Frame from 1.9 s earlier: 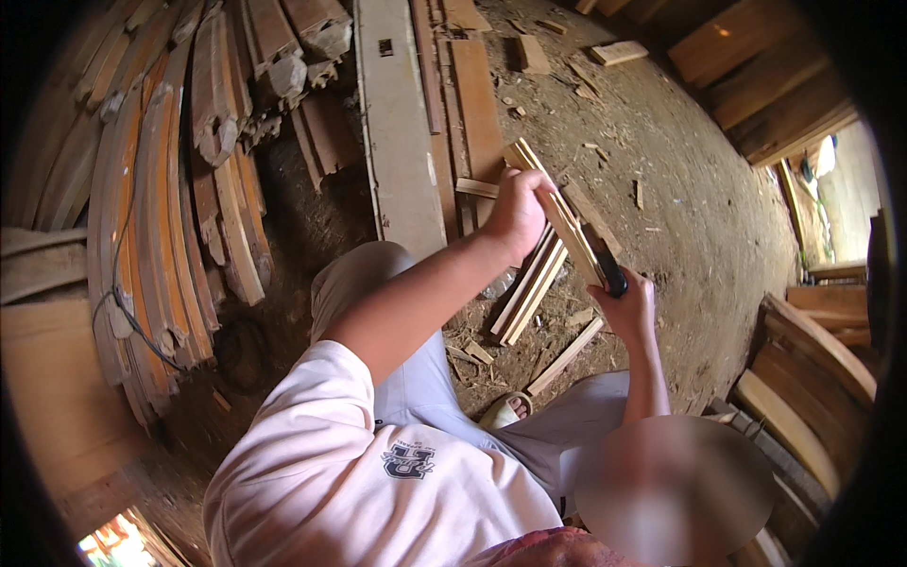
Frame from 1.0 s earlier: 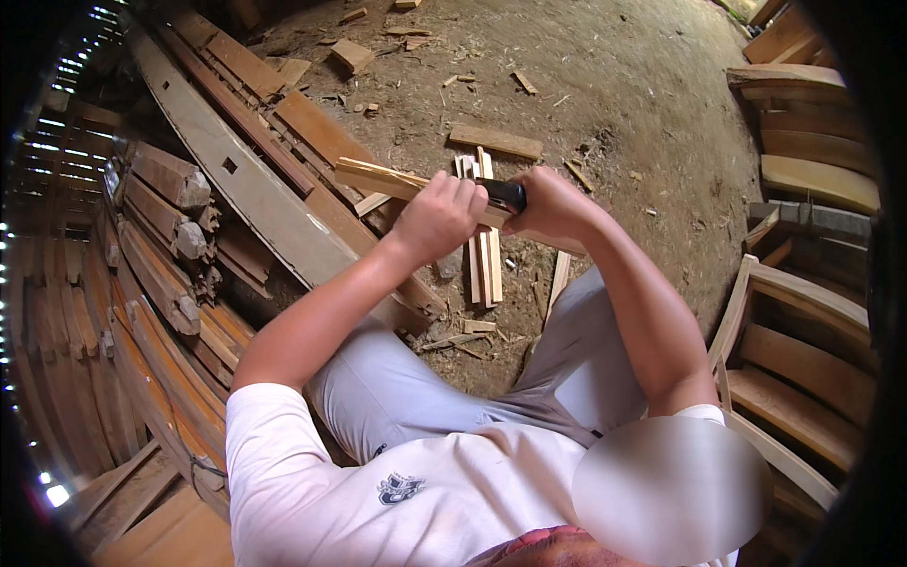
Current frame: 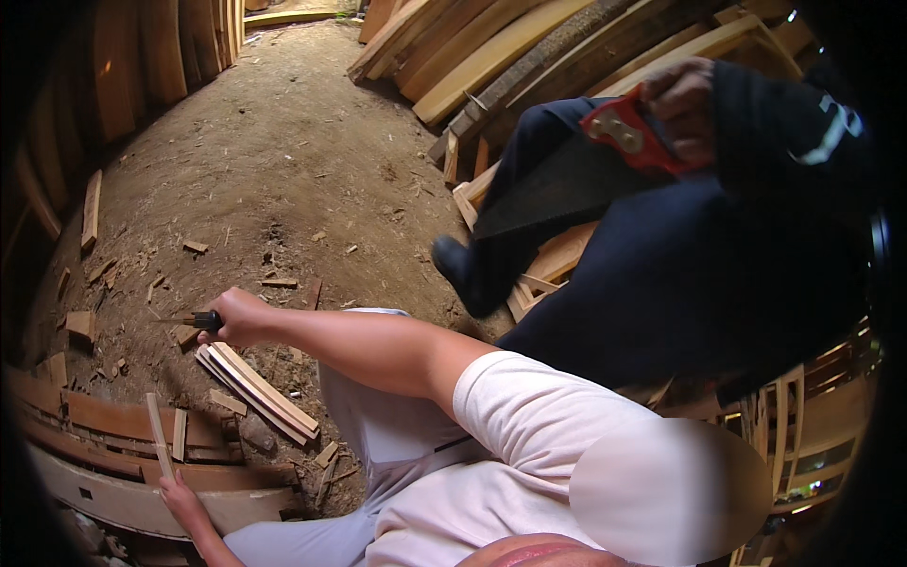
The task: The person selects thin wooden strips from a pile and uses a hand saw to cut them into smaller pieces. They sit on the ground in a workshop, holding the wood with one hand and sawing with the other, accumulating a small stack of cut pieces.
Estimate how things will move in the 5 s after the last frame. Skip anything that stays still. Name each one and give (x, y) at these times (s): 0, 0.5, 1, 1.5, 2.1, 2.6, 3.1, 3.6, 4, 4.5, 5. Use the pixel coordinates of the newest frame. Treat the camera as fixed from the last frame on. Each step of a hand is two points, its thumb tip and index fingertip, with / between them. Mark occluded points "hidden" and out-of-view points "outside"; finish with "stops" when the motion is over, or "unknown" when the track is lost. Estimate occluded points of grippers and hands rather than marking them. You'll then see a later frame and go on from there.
hand saw with black grip: (191, 320) (177, 344) (173, 373) (196, 356) (227, 357) (195, 376) (195, 376) (195, 376) (195, 376) (235, 350) (195, 362)
long pale wooden strip: (164, 456) (180, 477) (186, 473) (186, 469) (186, 460) (189, 482) stops
left hand: (176, 473)/(172, 484) (186, 470)/(177, 480) (192, 458)/(175, 467) (190, 448)/(177, 459) (193, 441)/(173, 445) (184, 460)/(178, 456) (186, 449)/(175, 454) (191, 453)/(174, 445) (189, 453)/(174, 449) (194, 450)/(186, 456) (194, 455)/(186, 457)
right hand: (204, 343)/(219, 332) (208, 349)/(214, 346) (205, 356)/(234, 351) (209, 363)/(228, 345) (301, 392)/(290, 381) (185, 430)/(163, 432) (186, 434)/(175, 435) (190, 436)/(190, 438) (186, 438)/(169, 435) (305, 402)/(300, 389) (225, 363)/(236, 366)

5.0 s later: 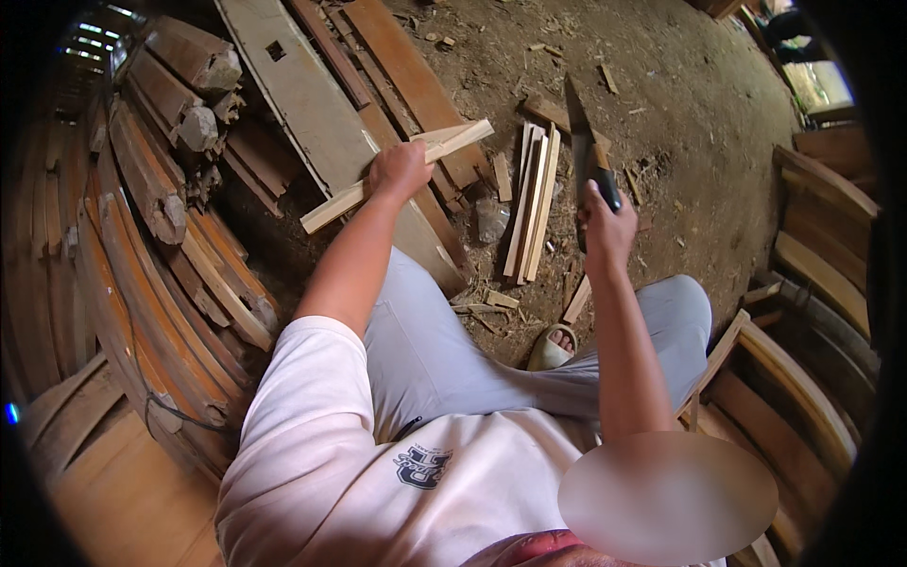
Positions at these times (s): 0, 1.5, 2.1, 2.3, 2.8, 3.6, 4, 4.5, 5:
hand saw with black grip: (587, 153) (478, 159) (475, 148) (473, 146) (479, 151) (505, 178) (475, 153) (556, 94) (581, 119)
short pale wooden strip: (432, 145) hidden hidden hidden hidden hidden hidden (436, 141) (450, 146)
left hand: (430, 165)/(419, 156) (427, 164)/(416, 160) (426, 153)/(413, 149) (427, 153)/(415, 150) (426, 146)/(411, 141) (421, 138)/(408, 140) (428, 139)/(418, 134) (437, 156)/(420, 146) (432, 161)/(418, 147)
right hand: (591, 184)/(593, 195) (514, 212)/(517, 232) (524, 206)/(526, 223) (522, 208)/(523, 226) (528, 216)/(532, 238) (577, 248)/(583, 270) (531, 220)/(542, 246) (600, 144)/(603, 165) (597, 145)/(601, 167)

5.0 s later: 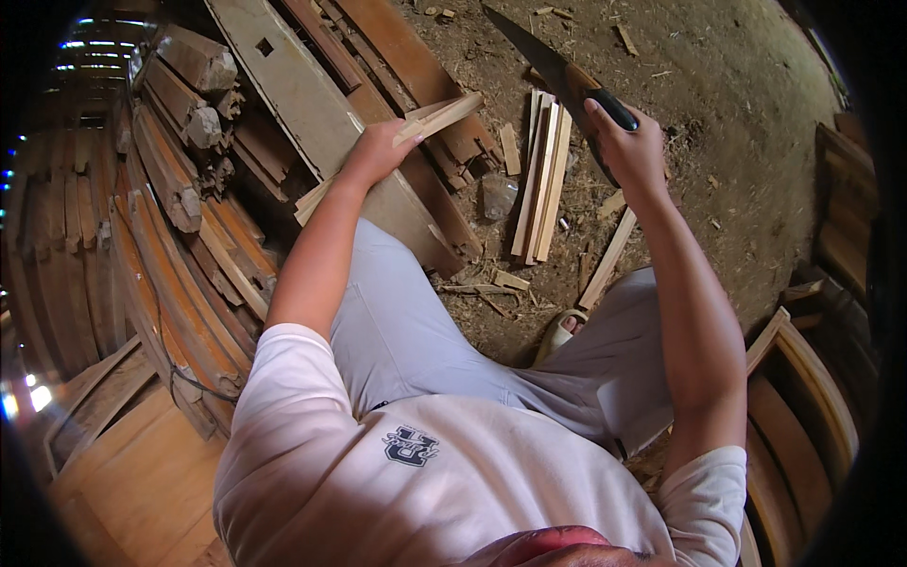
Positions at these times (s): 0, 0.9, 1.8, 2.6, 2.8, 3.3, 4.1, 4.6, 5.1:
hand saw with black grip: (560, 74) (647, 97) (588, 74) (448, 175) (451, 179) (458, 194) (454, 199) (453, 199) (445, 202)
long pale wooden strip: (385, 153) (389, 148) (385, 153) (379, 164) (381, 166) (379, 170) stops
short pale wooden strip: (428, 120) (559, 137) (599, 237) stops
left hand: (420, 138)/(407, 125) (567, 219)/(566, 216) (429, 143)/(404, 98) (399, 143)/(394, 148) (389, 150)/(388, 154) (389, 155)/(388, 158) (409, 159)/(397, 157) (391, 148)/(386, 153) (394, 145)/(392, 155)
right hand: (588, 104)/(599, 130) (665, 106)/(664, 136) (617, 108)/(626, 130) (502, 270)/(513, 271) (509, 279)/(517, 278) (517, 295)/(525, 296) (521, 297)/(527, 295) (501, 314)/(524, 316) (488, 300)/(505, 315)

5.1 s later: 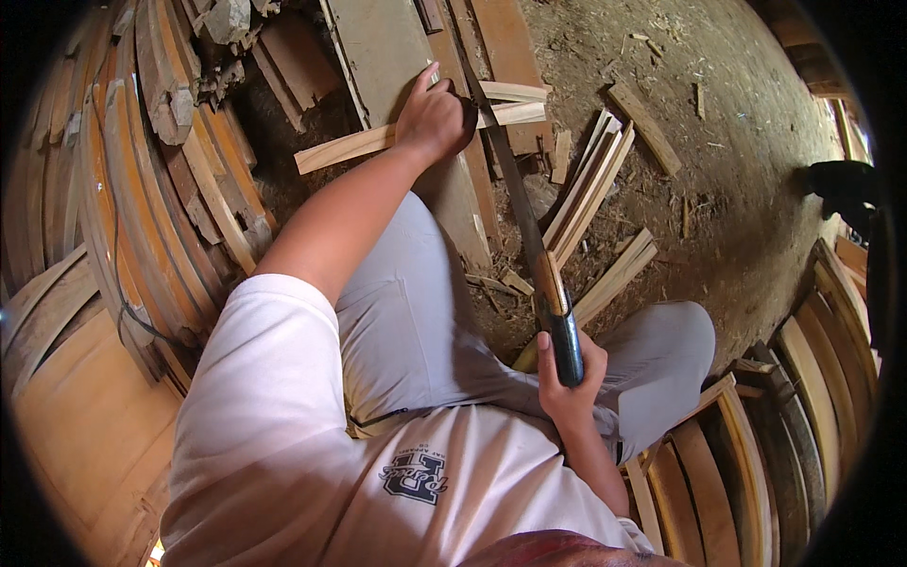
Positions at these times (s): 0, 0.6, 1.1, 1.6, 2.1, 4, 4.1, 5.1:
hand saw with black grip: (523, 213) (527, 216) (534, 246) (531, 242) (522, 215) (515, 177) (517, 192) (528, 225)
right hand: (542, 332)/(552, 348) (547, 330)/(554, 343) (532, 328)/(538, 332) (527, 329)/(532, 336) (538, 327)/(545, 342) (532, 296)/(535, 298) (538, 321)/(541, 320) (546, 337)/(548, 333)

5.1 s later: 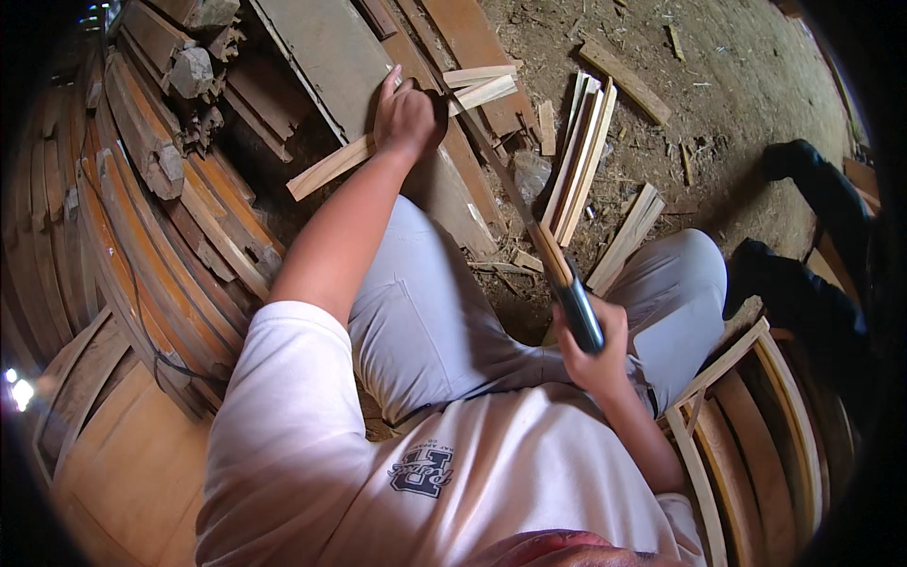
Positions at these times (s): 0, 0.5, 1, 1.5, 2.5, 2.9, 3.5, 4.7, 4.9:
hand saw with black grip: (517, 206) (524, 215) (528, 218) (527, 204) (545, 225) (537, 233) (504, 163) (552, 221) (560, 227)
right hand: (556, 314)/(557, 310) (560, 329)/(562, 323) (569, 336)/(569, 329) (572, 331)/(571, 323) (586, 353)/(586, 346) (581, 357)/(582, 349) (556, 268)/(556, 265) (601, 346)/(602, 339) (601, 345)/(601, 339)

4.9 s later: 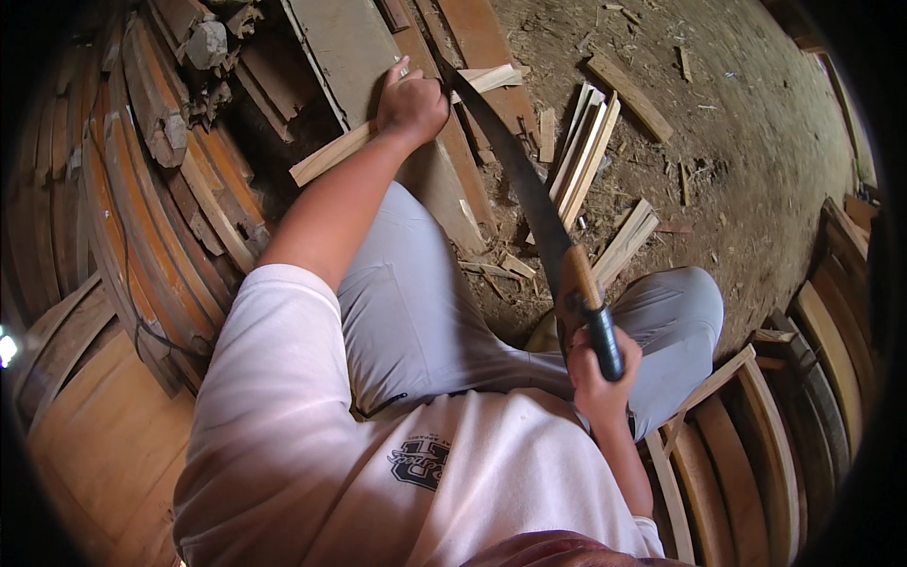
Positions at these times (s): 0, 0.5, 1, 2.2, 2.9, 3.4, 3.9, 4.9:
hand saw with black grip: (547, 227) (509, 175) (514, 192) (508, 197) (483, 136) (497, 172) (520, 213) (493, 147)
right hand: (582, 348)/(581, 342) (547, 288)/(546, 280) (551, 310)/(552, 302) (538, 312)/(539, 308) (522, 265)/(526, 262) (531, 297)/(534, 295) (549, 324)/(551, 320) (532, 259)/(534, 263)

